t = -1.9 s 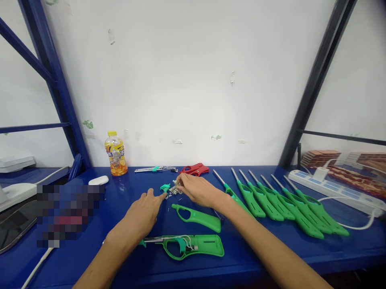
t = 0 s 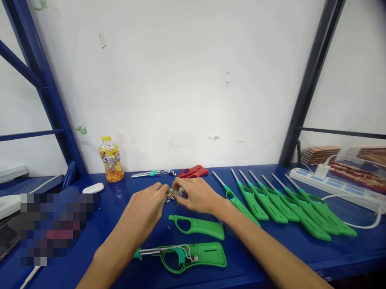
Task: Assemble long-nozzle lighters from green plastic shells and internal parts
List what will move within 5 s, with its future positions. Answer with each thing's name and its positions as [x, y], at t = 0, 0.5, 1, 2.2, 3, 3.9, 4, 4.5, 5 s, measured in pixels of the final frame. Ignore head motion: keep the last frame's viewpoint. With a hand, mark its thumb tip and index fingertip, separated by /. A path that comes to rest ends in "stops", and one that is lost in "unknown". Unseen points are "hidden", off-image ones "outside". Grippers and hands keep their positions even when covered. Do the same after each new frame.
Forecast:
green lighter body with metal nozzle: [183, 254] [183, 254] [183, 254] [183, 254] [184, 256] [183, 256] [182, 257] [183, 263] [182, 264]
clear lighter fuel tank: [180, 191] [178, 185] [179, 187] [216, 193] [206, 265] [204, 242] [202, 244] [200, 246] [196, 245]
left hand: [162, 194]/[167, 199] [167, 185]/[170, 186] [172, 187]/[171, 189] [171, 231]/[180, 225] [176, 262]/[185, 251] [173, 244]/[187, 246] [173, 245]/[188, 243] [173, 247]/[188, 247] [173, 247]/[186, 252]
right hand: [175, 195]/[174, 191] [171, 188]/[174, 183] [172, 188]/[176, 188] [203, 190]/[198, 192] [198, 238]/[197, 251] [202, 246]/[187, 221] [197, 245]/[186, 227] [191, 251]/[189, 246] [197, 248]/[184, 236]

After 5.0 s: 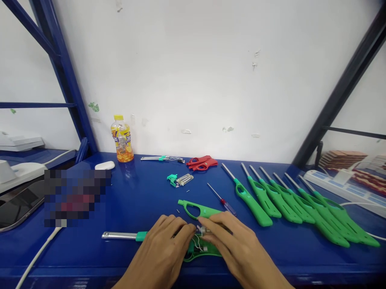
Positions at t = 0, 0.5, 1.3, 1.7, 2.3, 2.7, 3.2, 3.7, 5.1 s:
left hand: [184, 230]/[195, 236] [185, 232]/[196, 237] [186, 234]/[197, 237] [183, 235]/[198, 236] [182, 236]/[198, 237] [180, 239]/[196, 242] [177, 241]/[197, 240] [181, 236]/[197, 238] [196, 258]/[195, 228]
right hand: [209, 235]/[195, 221] [213, 234]/[201, 234] [211, 236]/[200, 234] [213, 236]/[203, 237] [213, 237]/[203, 243] [214, 237]/[205, 251] [215, 237]/[204, 255] [212, 234]/[203, 229] [212, 232]/[205, 233]

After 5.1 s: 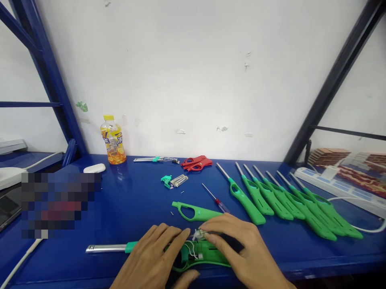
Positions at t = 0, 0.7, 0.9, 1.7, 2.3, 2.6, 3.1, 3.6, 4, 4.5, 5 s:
green lighter body with metal nozzle: [187, 254] [186, 248] [186, 249] [189, 247] [188, 246] [188, 246] [187, 247] [185, 246] [180, 245] [182, 249] [182, 249]
green plastic shell half: [199, 214] [199, 214] [199, 214] [199, 214] [199, 214] [199, 214] [199, 214] [201, 212] [199, 238] [193, 246] [192, 247]
clear lighter fuel tank: [206, 236] [204, 244] [205, 243] [209, 242] [209, 242] [208, 242] [208, 244] [208, 244] hidden hidden hidden
left hand: [190, 263]/[189, 231] [184, 255]/[190, 245] [185, 255]/[191, 249] [187, 257]/[195, 247] [181, 255]/[195, 252] [181, 256]/[197, 245] [184, 251]/[195, 248] [157, 219]/[169, 211] [159, 233]/[173, 208] [149, 241]/[170, 235] [148, 234]/[168, 241]
right hand: [206, 234]/[198, 236] [205, 242]/[193, 242] [207, 245]/[194, 245] [221, 250]/[200, 251] [219, 249]/[201, 255] [224, 252]/[201, 252] [218, 213]/[206, 208] [208, 216]/[201, 203] [210, 244]/[207, 230] [200, 256]/[196, 246] [199, 255]/[196, 250]

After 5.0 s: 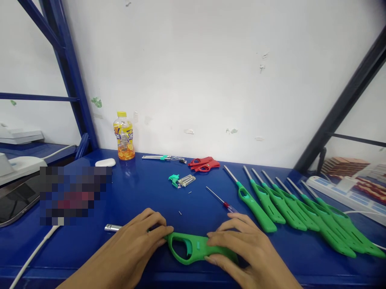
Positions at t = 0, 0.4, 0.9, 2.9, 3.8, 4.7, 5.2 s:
green lighter body with metal nozzle: [191, 249] [192, 250] [194, 248] [230, 223] hidden [205, 258] [201, 247]
green plastic shell half: [201, 247] [201, 247] [203, 247] [241, 232] hidden [217, 260] [213, 248]
left hand: [158, 231]/[176, 240] [159, 234]/[177, 235] [158, 226]/[167, 234] [162, 216]/[170, 197] [166, 221]/[177, 219] [180, 261]/[200, 231] [162, 236]/[196, 227]
right hand: [208, 256]/[205, 251] [207, 256]/[203, 255] [209, 257]/[205, 258] [233, 271]/[226, 251] unknown

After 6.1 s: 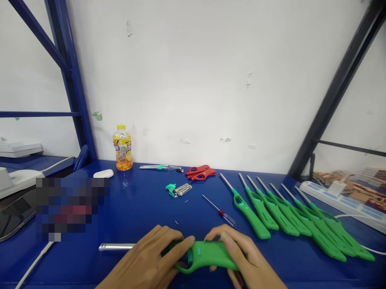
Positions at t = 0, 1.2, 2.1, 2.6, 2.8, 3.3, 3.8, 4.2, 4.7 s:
green lighter body with metal nozzle: [194, 255] [181, 245] [182, 251] [182, 247] stops
green plastic shell half: [204, 253] [190, 242] [190, 256] [191, 252] stops
screwdriver with red and blue handle: [221, 211] [221, 211] [221, 211] [221, 211] [221, 211] [221, 211] [221, 211] [221, 211] [230, 200]
left hand: [168, 254]/[194, 241] [176, 248]/[180, 235] [178, 244]/[178, 245] [175, 251]/[190, 236] [181, 253]/[191, 235] stops
right hand: [219, 229]/[203, 242] [183, 195]/[189, 194] [171, 224]/[179, 225] [187, 197]/[194, 203] [191, 203]/[200, 214] [207, 228]/[226, 246] [205, 239]/[226, 249] [215, 212]/[229, 236] [231, 202]/[235, 206]

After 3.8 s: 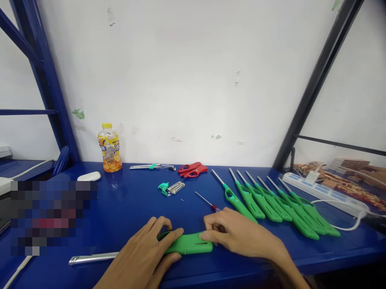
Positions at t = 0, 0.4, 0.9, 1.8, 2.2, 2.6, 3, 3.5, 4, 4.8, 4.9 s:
screwdriver with red and blue handle: [213, 207] [213, 207] [222, 195] [226, 208] [225, 211] [220, 211] [217, 210] [208, 209] [215, 210] [223, 218] [221, 212]
left hand: [174, 250]/[185, 232] [176, 249]/[185, 231] [176, 250]/[185, 231] [176, 250]/[185, 230] [176, 248]/[185, 230] [175, 249]/[185, 230] [176, 250]/[186, 229] [178, 259]/[182, 232] [175, 249]/[186, 230] stops
right hand: [199, 234]/[219, 242] [208, 208]/[222, 230] [223, 197]/[227, 200] [220, 191]/[228, 208] [218, 195]/[227, 211] [219, 197]/[207, 197] [216, 195]/[205, 194] [212, 205]/[206, 194] [219, 200]/[202, 182] [220, 209]/[205, 205] [214, 209]/[206, 204]

